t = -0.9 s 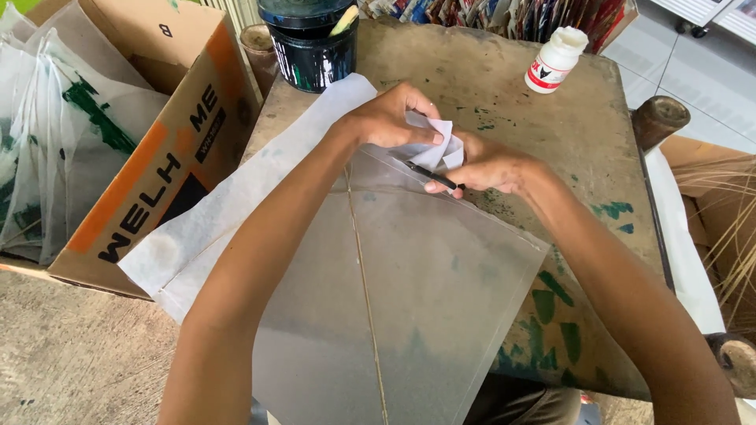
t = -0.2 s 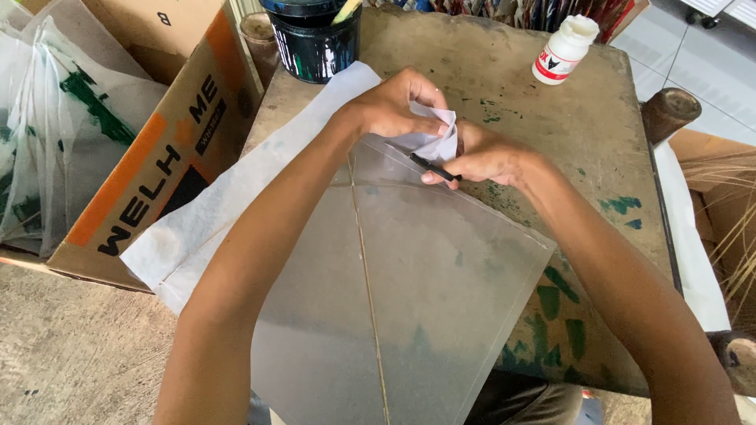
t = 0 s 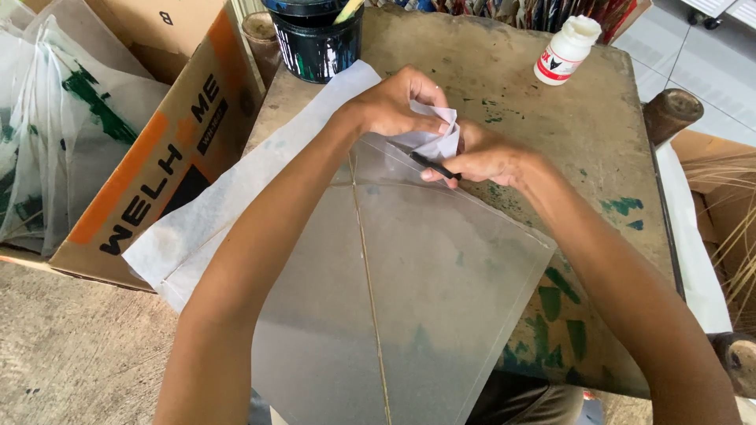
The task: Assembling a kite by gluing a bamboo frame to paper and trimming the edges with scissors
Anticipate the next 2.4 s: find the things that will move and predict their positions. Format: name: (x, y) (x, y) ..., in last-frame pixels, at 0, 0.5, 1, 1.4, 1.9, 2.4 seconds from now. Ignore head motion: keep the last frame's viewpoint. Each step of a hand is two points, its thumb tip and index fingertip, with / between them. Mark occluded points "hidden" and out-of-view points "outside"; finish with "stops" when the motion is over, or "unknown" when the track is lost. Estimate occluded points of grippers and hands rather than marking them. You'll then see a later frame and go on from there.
black-handled scissors: (430, 164) (424, 160) (422, 159) (420, 158) (413, 150) (410, 150)
left hand: (449, 131)/(448, 129) (451, 130)/(451, 125) (416, 106)/(429, 106) (411, 105)/(419, 99) (413, 109)/(419, 103) (411, 109)/(418, 107)
right hand: (420, 179)/(426, 161) (414, 173)/(423, 157) (414, 176)/(420, 154) (416, 173)/(420, 149) (402, 161)/(418, 157) (401, 161)/(408, 146)

